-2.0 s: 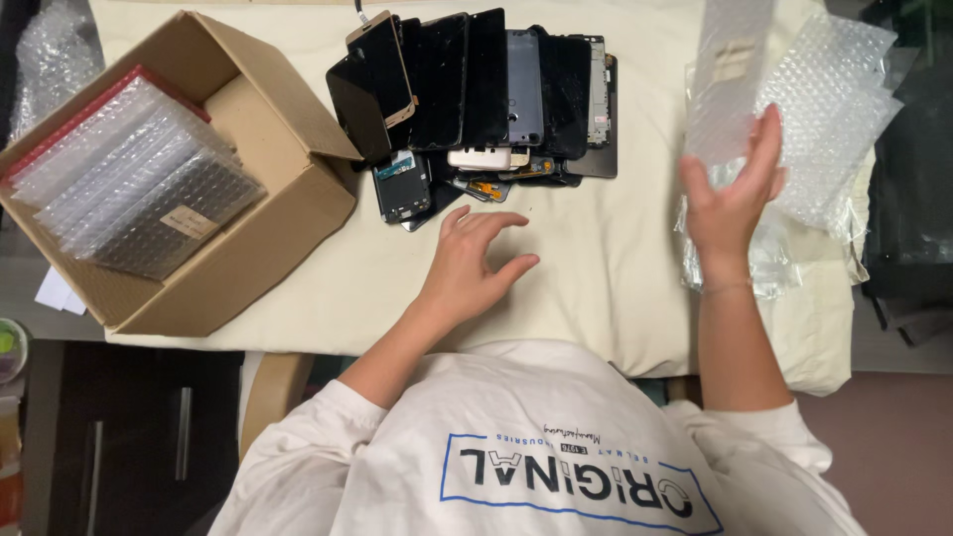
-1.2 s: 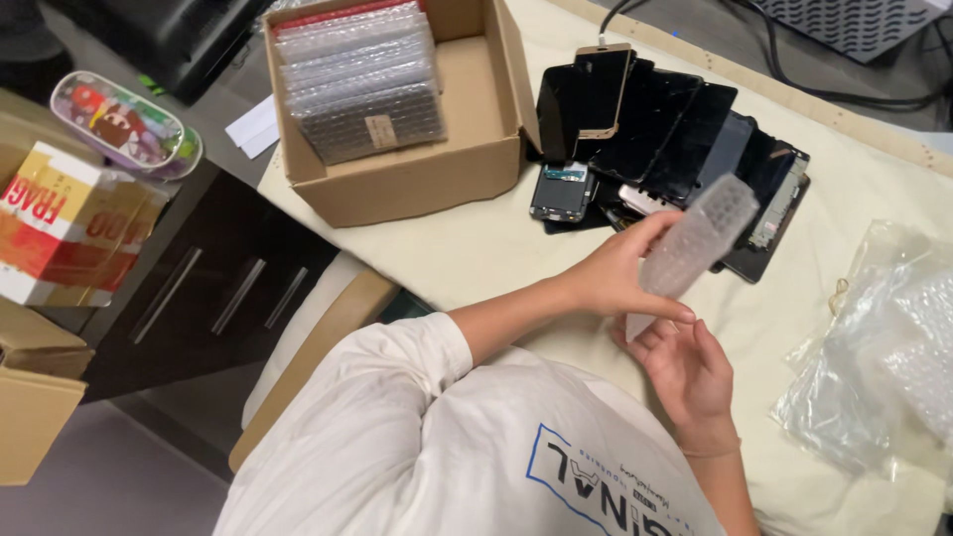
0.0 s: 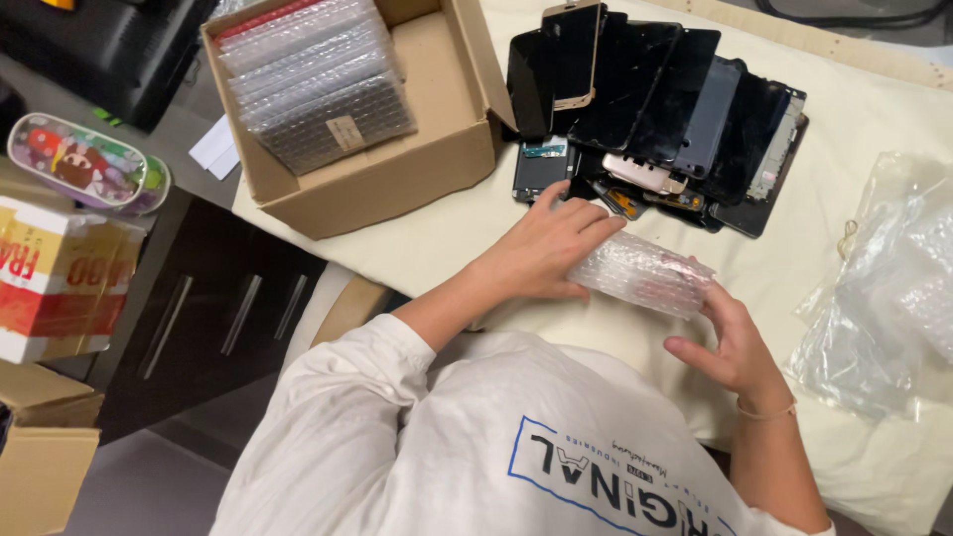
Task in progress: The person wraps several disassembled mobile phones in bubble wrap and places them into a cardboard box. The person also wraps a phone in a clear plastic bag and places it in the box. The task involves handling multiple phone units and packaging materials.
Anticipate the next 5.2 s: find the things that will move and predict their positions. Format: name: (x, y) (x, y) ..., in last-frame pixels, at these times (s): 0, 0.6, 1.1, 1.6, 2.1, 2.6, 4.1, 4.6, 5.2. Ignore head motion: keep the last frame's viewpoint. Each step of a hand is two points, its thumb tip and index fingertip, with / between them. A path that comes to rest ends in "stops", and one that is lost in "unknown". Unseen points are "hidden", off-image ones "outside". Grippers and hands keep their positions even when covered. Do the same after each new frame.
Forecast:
bubble wrap pouch with paper label: (634, 271) (571, 244) (561, 242) (560, 241) (566, 241) (576, 233) (593, 247) (591, 207) (618, 226)
black phone screen panel: (675, 97) (675, 97) (682, 89) (694, 90) (742, 99) (827, 169) (713, 276) (729, 305) (713, 317)
left hand: (586, 303)/(622, 222) (541, 276)/(554, 206) (536, 276)/(544, 205) (541, 273)/(543, 205) (545, 274)/(552, 202) (558, 279)/(567, 191) (540, 220)/(520, 193) (531, 196)/(523, 164) (549, 180)/(552, 161)
right hand: (668, 338)/(673, 265) (678, 135)/(696, 151) (668, 125)/(691, 134) (726, 114)/(735, 106) (772, 128)/(780, 112) (869, 213)/(891, 188) (777, 288)/(787, 269) (790, 346)/(802, 359) (757, 347)/(751, 375)

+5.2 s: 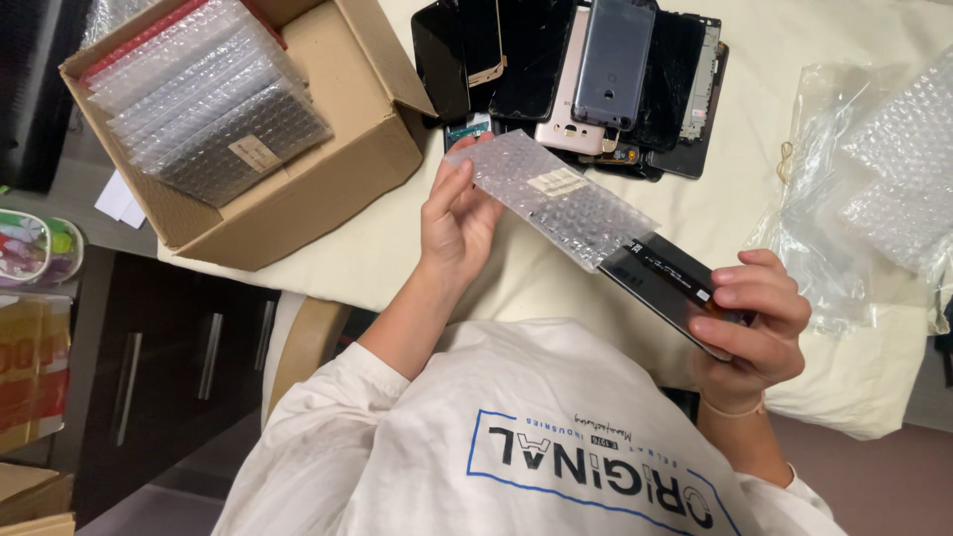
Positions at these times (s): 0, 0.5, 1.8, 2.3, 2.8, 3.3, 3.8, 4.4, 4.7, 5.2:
bubble wrap pouch with paper label: (551, 198) (537, 219) (575, 222) (583, 225) (591, 228) (593, 215) (599, 223) (503, 212) (372, 210) (207, 148)
black phone screen panel: (655, 275) (628, 252) (610, 228) (594, 228) (587, 229) (590, 216) (595, 224) (500, 214) (370, 212) (206, 149)
left hand: (470, 164)/(471, 143) (535, 289)/(550, 152) (497, 204)/(510, 164) (502, 202)/(515, 169) (515, 213)/(526, 175) (513, 213)/(516, 174) (519, 229)/(516, 192) (416, 254)/(425, 221) (282, 256)/(267, 239) (124, 188)/(132, 196)
right hand: (699, 299)/(697, 329) (680, 284)/(673, 300) (690, 256)/(693, 236) (664, 263)/(681, 234) (660, 258)/(681, 240) (644, 246)/(663, 240) (659, 239)/(681, 227) (571, 219)/(593, 205) (453, 169)/(470, 101) (282, 111)/(283, 109)

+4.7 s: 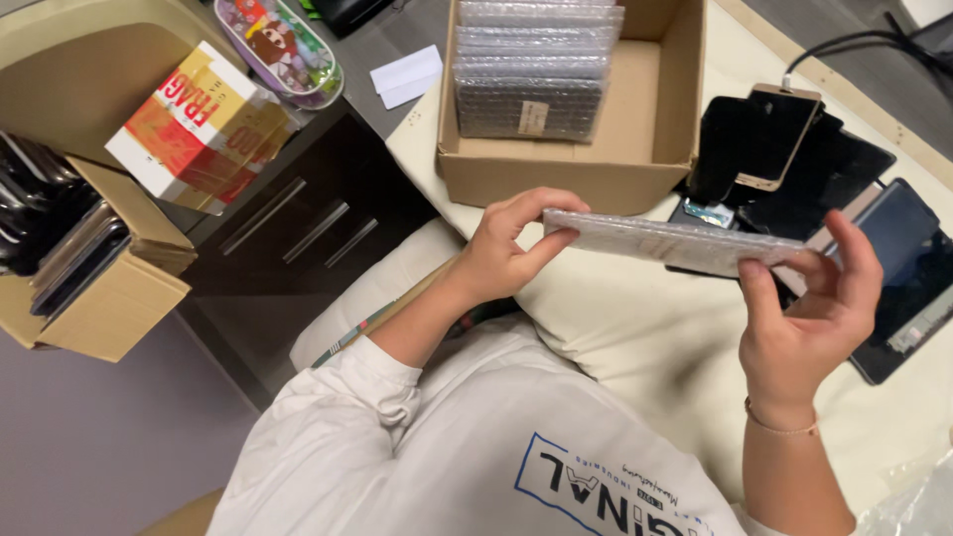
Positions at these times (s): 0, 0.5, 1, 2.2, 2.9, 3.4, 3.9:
bubble wrap pouch with paper label: (670, 244) (544, 106) (539, 112) (546, 117) stops
black phone screen panel: (667, 244) (542, 106) (539, 112) (546, 117) stops
left hand: (570, 230)/(581, 212) (460, 93)/(461, 103) (456, 95)/(461, 105) (487, 78)/(499, 59) (747, 379)/(762, 373) (758, 376)/(764, 369) (779, 372)/(789, 362)
right hand: (751, 255)/(835, 222) (613, 116)/(618, 115) (599, 115)/(608, 114) (631, 110)/(647, 104) (858, 415)/(864, 409) outside outside

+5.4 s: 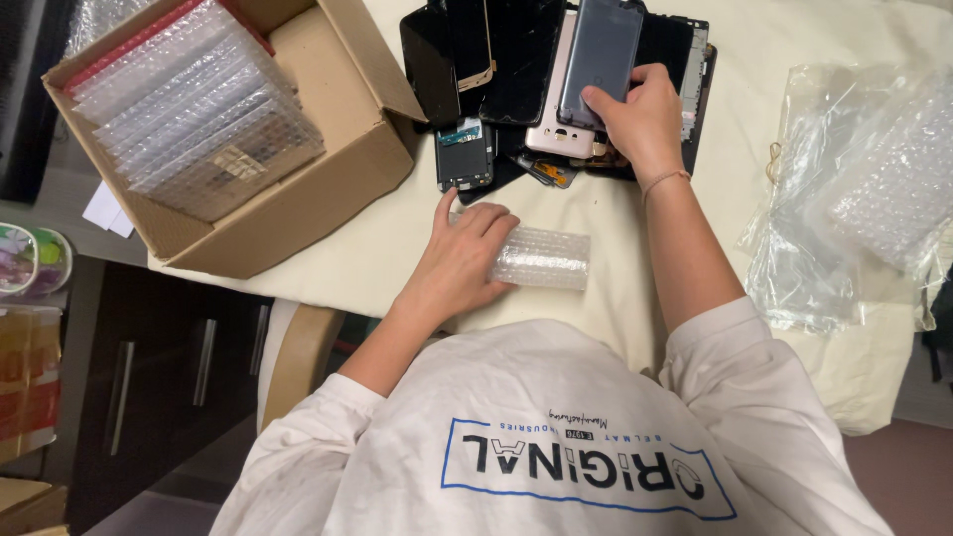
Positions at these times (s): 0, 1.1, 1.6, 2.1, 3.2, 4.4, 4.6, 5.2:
blue-grey phone body: (600, 63) (606, 85) (605, 87) (606, 92) (612, 100) (626, 233) (630, 234) (682, 236)
plain bubble wrap pouch: (524, 255) (586, 225) (592, 231) (594, 237) (599, 248) (514, 265) (514, 265) (519, 248)
left hand: (509, 285)/(514, 226) (566, 257)/(555, 203) (573, 261)/(561, 210) (574, 266)/(566, 212) (578, 272)/(581, 222) (567, 226)/(578, 201) (572, 232)/(581, 191) (543, 303)/(562, 222)
right hand: (588, 89)/(626, 81) (591, 127)/(634, 113) (596, 133)/(625, 114) (614, 128)/(634, 105) (631, 128)/(639, 108) (649, 244)/(664, 209) (652, 247)/(665, 219) (720, 248)/(736, 230)

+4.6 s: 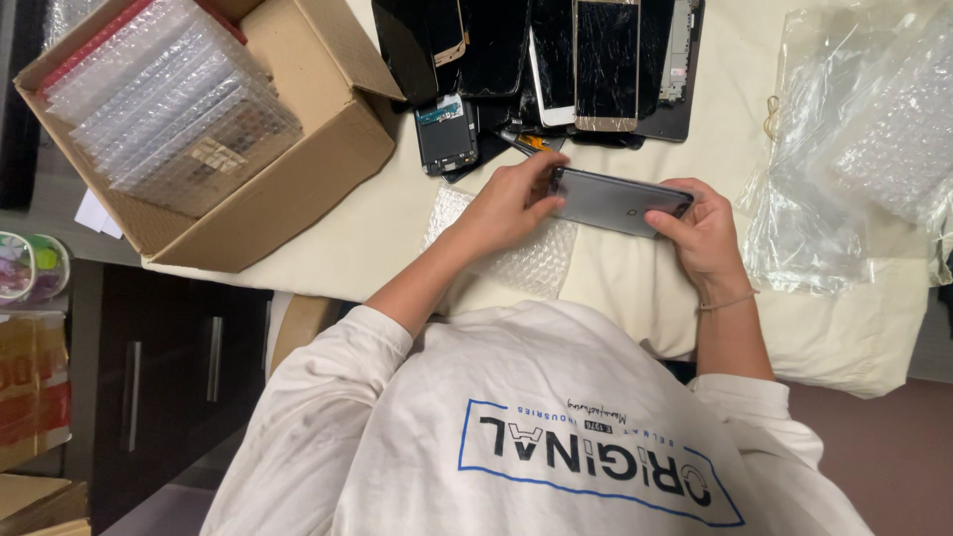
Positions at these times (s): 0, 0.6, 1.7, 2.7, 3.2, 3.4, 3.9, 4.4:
blue-grey phone body: (621, 204) (677, 202) (636, 209) (618, 202) (593, 201) (589, 201) (580, 207) (456, 202)
plain bubble wrap pouch: (503, 244) (506, 225) (532, 190) (568, 194) (580, 198) (579, 199) (589, 209) (458, 200)
left hand: (560, 205)/(567, 162) (534, 281)/(549, 195) (570, 268)/(610, 134) (504, 181)/(507, 157) (513, 186)/(517, 160) (510, 188)/(516, 161) (522, 200)/(526, 168) (390, 236)/(384, 213)
right hand: (646, 216)/(659, 186) (716, 212)/(732, 192) (674, 210)/(689, 184) (688, 218)/(699, 182) (672, 219)/(688, 180) (670, 220)/(690, 193) (659, 228)/(684, 203) (519, 200)/(516, 147)

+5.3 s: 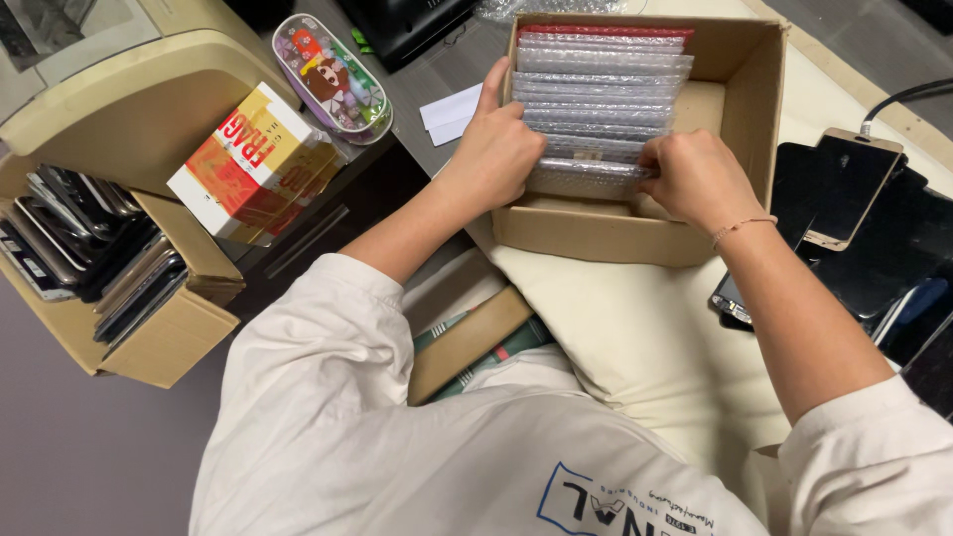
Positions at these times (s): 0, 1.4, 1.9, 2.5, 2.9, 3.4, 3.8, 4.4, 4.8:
plain bubble wrap pouch: outside outside outside outside outside outside outside (787, 409) (767, 389)
left hand: (510, 150)/(513, 164) (522, 162)/(508, 160) (701, 293)/(712, 287) outside outside (900, 528)/(895, 531) (950, 532)/outside (747, 428)/(837, 394) (739, 413)/(826, 376)
right hand: (644, 188)/(647, 170) (639, 187)/(674, 160) (781, 343)/(785, 316) outside outside outside outside (872, 498)/(951, 458) (940, 401)/(906, 415)

